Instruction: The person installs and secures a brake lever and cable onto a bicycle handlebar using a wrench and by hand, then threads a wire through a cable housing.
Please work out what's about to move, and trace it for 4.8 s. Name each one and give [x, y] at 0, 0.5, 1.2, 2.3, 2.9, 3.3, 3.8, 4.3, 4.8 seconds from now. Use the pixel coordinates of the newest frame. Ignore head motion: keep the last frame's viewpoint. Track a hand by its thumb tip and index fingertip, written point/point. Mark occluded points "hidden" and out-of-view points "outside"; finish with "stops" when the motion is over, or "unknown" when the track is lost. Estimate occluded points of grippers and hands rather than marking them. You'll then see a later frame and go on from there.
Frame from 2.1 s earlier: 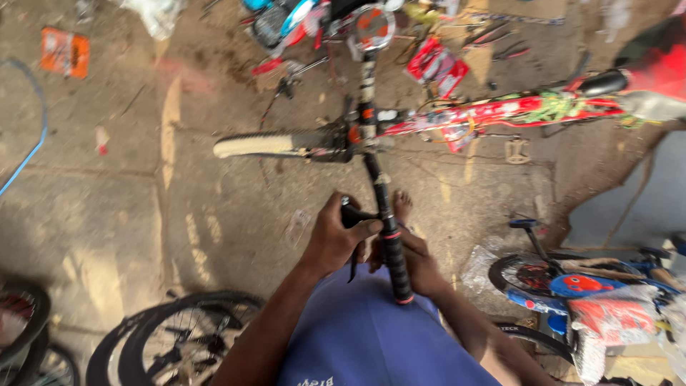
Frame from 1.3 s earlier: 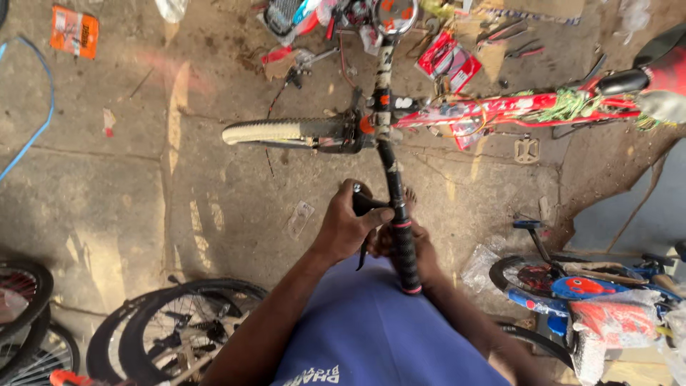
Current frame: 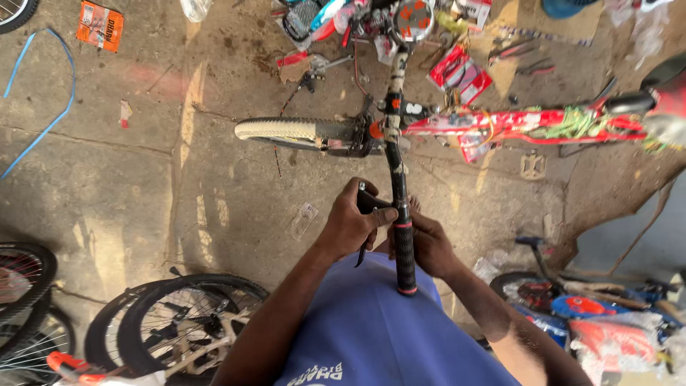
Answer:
red bicycle: [422, 127] [423, 127] [420, 132] [424, 126] [428, 136] [426, 137] [430, 139] [428, 145] [451, 152]
black brake lever: [367, 206] [368, 205] [368, 210] [368, 203] [368, 208] [372, 214] [371, 209] [372, 209] [385, 207]
left hand: [394, 211]/[376, 196] [396, 213]/[377, 193] [391, 219]/[373, 201] [393, 211]/[375, 194] [387, 210]/[381, 197] [396, 224]/[372, 211] [392, 221]/[375, 202] [398, 224]/[379, 202] [409, 245]/[359, 188]
right hand: [405, 227]/[394, 225] [408, 210]/[401, 217] [408, 223]/[412, 233] [406, 227]/[391, 219] [413, 209]/[399, 202] [401, 239]/[392, 236] [389, 243]/[384, 242] [413, 235]/[395, 228] [421, 227]/[405, 220]

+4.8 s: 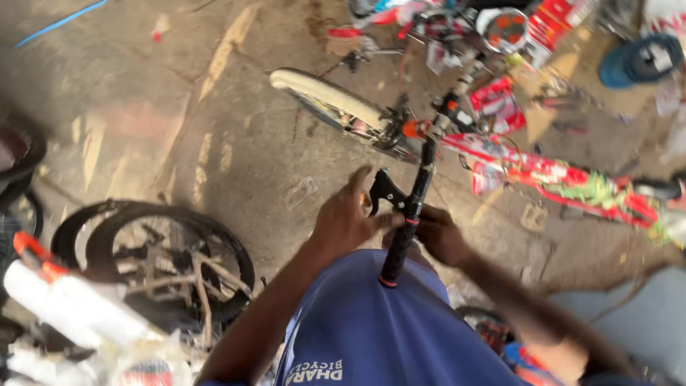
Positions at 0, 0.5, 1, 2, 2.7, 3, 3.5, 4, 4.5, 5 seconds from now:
red bicycle: [456, 143] [457, 121] [455, 125] [447, 114] [450, 113] [450, 108] [457, 118] [449, 118] [455, 125] [455, 126]
black brake lever: [382, 192] [388, 168] [382, 161] [373, 157] [374, 154] [372, 153] [382, 156] [376, 159] [381, 164] [382, 168]
left hand: [402, 223]/[363, 164] [409, 236]/[376, 198] [398, 163]/[381, 137] [388, 162]/[382, 158] [388, 156]/[385, 152] [389, 154]/[384, 150] [398, 162]/[370, 154] [390, 169]/[371, 140] [402, 171]/[376, 145] [413, 236]/[380, 208]
right hand: [412, 217]/[398, 208] [407, 164]/[393, 167] [406, 155]/[400, 173] [418, 178]/[415, 176] [419, 171]/[413, 169] [403, 117]/[393, 110] [373, 144]/[341, 155] [399, 201]/[383, 203] [411, 202]/[394, 204] [394, 211]/[391, 210]

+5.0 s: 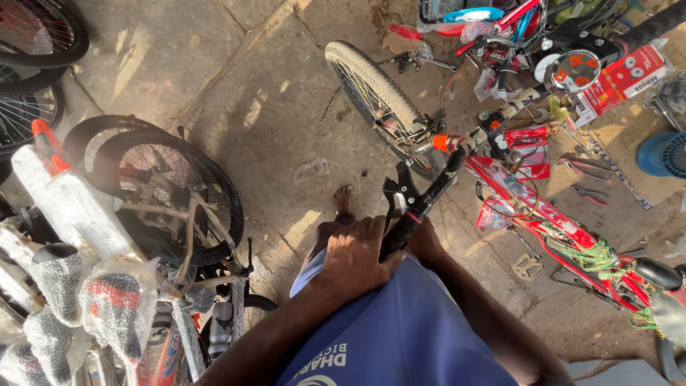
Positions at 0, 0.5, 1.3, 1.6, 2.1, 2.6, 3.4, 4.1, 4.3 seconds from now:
red bicycle: [479, 166] [480, 162] [490, 165] [483, 168] [499, 170] [465, 141] [457, 125] [464, 146] [466, 149]
small silver wrench: hidden hidden [423, 176] [413, 261] [393, 247] [373, 234] [381, 166] stops
black brake lever: [400, 187] [400, 187] [398, 174] [401, 174] [406, 184] [400, 206] [401, 203] [396, 204] [395, 207]
left hand: [406, 258]/[382, 222] [379, 208]/[358, 190] [409, 173]/[408, 177] [414, 181]/[404, 182] [420, 201]/[400, 192] [413, 210]/[393, 192] [419, 213]/[437, 195] [412, 227]/[445, 217] [400, 224]/[450, 229]
right hand: [394, 229]/[392, 227] [427, 206]/[418, 218] [472, 148]/[465, 157] [418, 228]/[422, 228] [421, 245]/[404, 250] [367, 242]/[368, 234] [390, 178]/[409, 179] [390, 181]/[402, 187] [395, 188]/[402, 192]

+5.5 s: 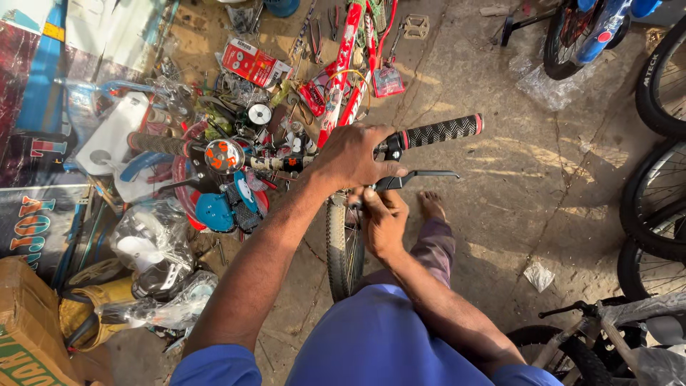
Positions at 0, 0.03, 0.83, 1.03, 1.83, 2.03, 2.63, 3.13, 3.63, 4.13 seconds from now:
red bicycle: [328, 127] [328, 127] [333, 132] [335, 135] [344, 114] [342, 114] [340, 114] [337, 115] [341, 131] [339, 134]
small silver wrench: [362, 192] [364, 190] [400, 205] [426, 197] [421, 178] [423, 174] [410, 178] [371, 180] [401, 211] [445, 200]
black brake lever: [399, 179] [398, 179] [428, 173] [410, 183] [401, 170] [401, 170] [401, 170] [401, 170] [433, 171] [442, 174]
left hand: [405, 176]/[396, 134] [406, 177]/[397, 133] [439, 180]/[442, 119] [442, 146]/[452, 113] [387, 116]/[379, 115] [384, 112]/[380, 110] [382, 109]/[377, 113] [381, 111]/[376, 112] [442, 182]/[439, 118] [455, 179]/[446, 123]
right hand: [374, 191]/[369, 193] [375, 191]/[371, 195] [400, 215]/[394, 211] [425, 206]/[418, 198] [421, 179]/[422, 192] [425, 179]/[422, 183] [411, 189]/[403, 175] [365, 164]/[350, 168] [390, 213]/[382, 218] [431, 209]/[424, 213]

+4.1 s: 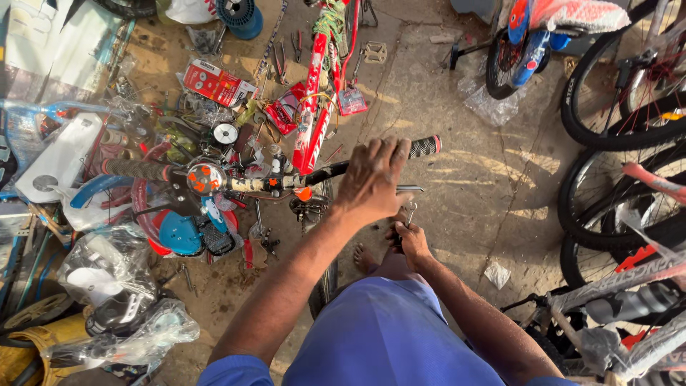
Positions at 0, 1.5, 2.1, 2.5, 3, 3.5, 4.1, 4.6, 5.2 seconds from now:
red bicycle: [305, 153] [209, 191] [209, 191] [202, 166] [216, 168] [214, 167] [228, 156] [220, 147] [213, 156]
small silver wrench: [411, 214] [320, 330] [324, 299] [299, 344] [193, 333] [195, 267] [198, 238] hidden hidden
black brake lever: [402, 189] [207, 191] stops
black brake lever: [183, 202] [183, 202] [183, 202] [183, 202] [183, 202] [183, 202] [183, 202] [192, 211] [180, 217]
left hand: [414, 193]/[403, 142] [228, 337]/[226, 329] [95, 253]/[91, 247] [145, 180]/[142, 157] [163, 216]/[171, 193] [153, 229]/[187, 218] [172, 210]/[203, 207] [171, 204]/[179, 186] [155, 197]/[171, 175]
right hand: [398, 223]/[391, 227] [323, 340]/[328, 335] [324, 309]/[326, 312] [292, 350]/[289, 350] [183, 333]/[180, 320] [178, 264]/[182, 247] [184, 231]/[189, 217] [226, 219]/[227, 213] [235, 185]/[222, 186]

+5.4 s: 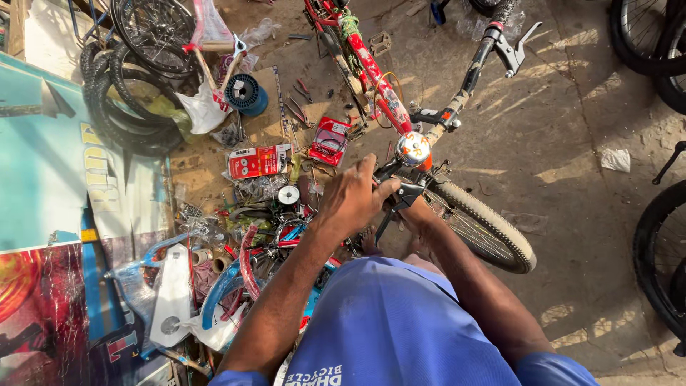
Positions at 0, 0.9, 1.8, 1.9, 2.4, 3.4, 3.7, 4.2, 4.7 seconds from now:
red bicycle: [400, 120] [399, 124] [402, 126] [401, 126] [400, 133] [402, 128] [404, 127] [398, 133] [400, 135]
small silver wrench: hidden [417, 197] hidden hidden hidden hidden hidden hidden [453, 164]
black brake lever: [402, 197] [400, 200] [402, 197] [402, 195] [397, 201] [391, 202] [384, 198] [384, 198] [378, 200]
left hand: [395, 181]/[373, 159] [400, 188]/[383, 180] [406, 183]/[390, 176] [405, 185]/[389, 177] [406, 188]/[389, 176] [402, 192]/[393, 168] [397, 187]/[390, 153] [392, 184]/[381, 169] [391, 187]/[377, 175]
right hand: [387, 184]/[381, 190] [423, 195]/[417, 183] [406, 207]/[401, 201] [390, 213]/[385, 206] [418, 204]/[415, 198] [412, 145]/[405, 140] [395, 102]/[387, 92] [378, 207]/[382, 221] [464, 171]/[460, 161]

